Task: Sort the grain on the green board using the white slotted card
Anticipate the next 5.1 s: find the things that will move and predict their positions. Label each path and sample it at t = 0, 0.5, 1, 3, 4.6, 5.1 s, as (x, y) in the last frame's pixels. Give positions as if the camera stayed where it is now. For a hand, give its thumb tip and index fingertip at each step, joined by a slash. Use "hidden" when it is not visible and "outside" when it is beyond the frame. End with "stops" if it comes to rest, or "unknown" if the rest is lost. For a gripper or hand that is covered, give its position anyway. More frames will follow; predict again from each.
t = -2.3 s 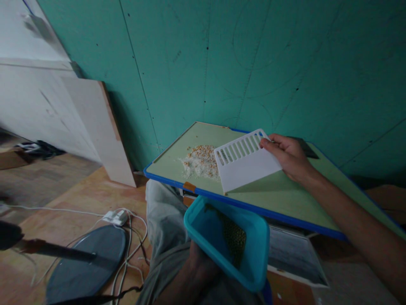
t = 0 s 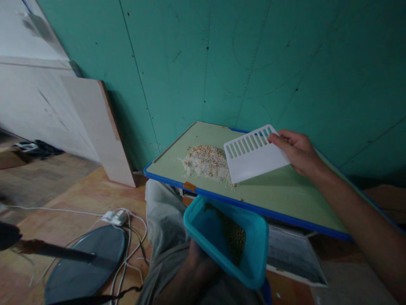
white slotted card: (256, 154) (256, 157) (258, 159) (266, 163) (279, 189) (278, 185)
left hand: (217, 217)/(227, 221) (218, 219)/(228, 222) (218, 218)/(230, 218) (212, 213)/(225, 215) (210, 216)/(221, 211) (209, 216)/(220, 213)
right hand: (262, 136)/(270, 143) (261, 136)/(270, 144) (262, 139)/(269, 145) (274, 158)/(280, 153) (286, 183)/(305, 183) (284, 182)/(304, 181)

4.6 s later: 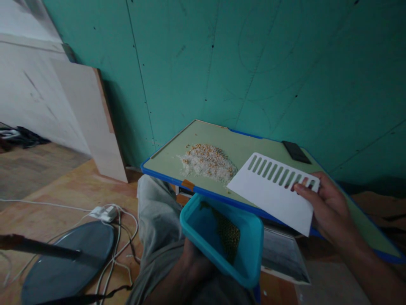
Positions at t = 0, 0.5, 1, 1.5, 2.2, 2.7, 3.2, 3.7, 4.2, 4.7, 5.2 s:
white slotted card: (277, 191) (276, 187) (230, 123) (231, 133) (224, 140) (223, 140) (220, 141) (218, 143) (217, 147) (218, 145) (216, 148)
teal plastic container with green beans: (223, 239) (221, 235) (214, 232) (206, 227) (196, 222) stops
pile of mixed rice and yellow grains: (207, 162) (207, 162) (207, 162) (207, 162) (207, 162) (209, 163) (208, 166) (208, 168) stops
left hand: (206, 215)/(218, 210) (205, 215)/(217, 212) (206, 211)/(211, 215) unknown
right hand: (284, 185)/(301, 186) (282, 184)/(300, 184) (233, 126)/(253, 118) (234, 129)/(237, 127) (229, 131)/(230, 134) (229, 130)/(230, 134) (226, 132)/(230, 136) (225, 133)/(228, 136) (224, 134)/(227, 138) (225, 133)/(228, 137) (221, 136)/(226, 139)

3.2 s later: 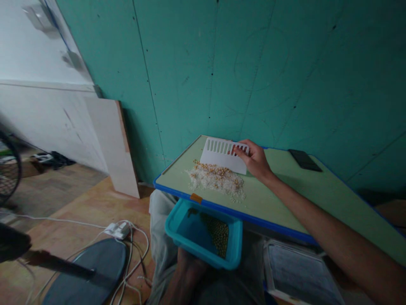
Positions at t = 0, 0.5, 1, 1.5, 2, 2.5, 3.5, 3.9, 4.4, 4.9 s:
white slotted card: (225, 155) (223, 157) (222, 161) (223, 158) (221, 161) (220, 163) (217, 165) (216, 167) stops
pile of mixed rice and yellow grains: (216, 179) (216, 181) (216, 183) (215, 180) (215, 182) (216, 184) (216, 186) stops
left hand: (194, 220)/(199, 219) (197, 223)/(197, 226) (197, 224)/(198, 223) (198, 225)/(198, 223) (199, 224)/(198, 227) (196, 221)/(201, 221) (195, 217)/(205, 211) (197, 218)/(206, 212) (196, 217)/(207, 211) (196, 218)/(210, 207)
right hand: (230, 147)/(234, 149) (228, 148)/(232, 150) (227, 149)/(231, 151) (228, 148)/(232, 151) (225, 151)/(230, 153) (225, 153)/(229, 154) (222, 155)/(226, 157) (220, 157)/(223, 158) stops

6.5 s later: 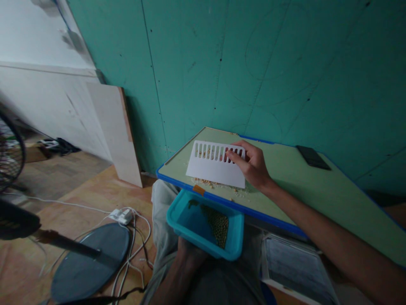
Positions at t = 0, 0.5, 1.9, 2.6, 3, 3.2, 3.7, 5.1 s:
white slotted card: (217, 164) (217, 164) (225, 163) (225, 164) (224, 167) (229, 163) (226, 162) (224, 165)
right hand: (222, 152)/(227, 154) (222, 153)/(228, 155) (229, 150)/(235, 150) (230, 150)/(235, 150) (229, 152)/(234, 151) (233, 150)/(237, 148) (231, 149)/(235, 149) (229, 152)/(234, 151)

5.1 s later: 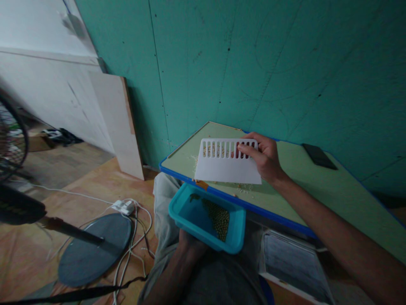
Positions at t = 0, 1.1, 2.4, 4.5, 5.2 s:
white slotted card: (228, 161) (228, 161) (247, 166) (240, 172) (237, 175)
right hand: (234, 147)/(239, 146) (235, 147)/(239, 145) (254, 149)/(259, 153) (247, 167)/(254, 167) (236, 189)/(232, 182)

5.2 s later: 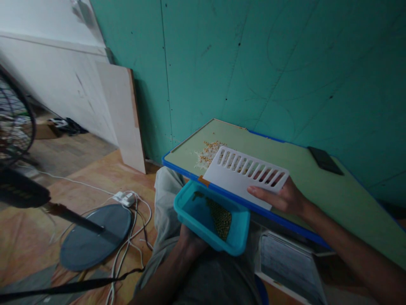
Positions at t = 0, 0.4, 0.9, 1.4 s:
white slotted card: (244, 176) (251, 165) (241, 169) (237, 168)
left hand: (204, 198)/(213, 200) (201, 199)/(207, 206) (204, 198)/(215, 196) (207, 200)/(208, 208)
right hand: (243, 190)/(238, 183) (247, 177)/(253, 177) (242, 182)/(242, 175) (240, 181)/(239, 176)

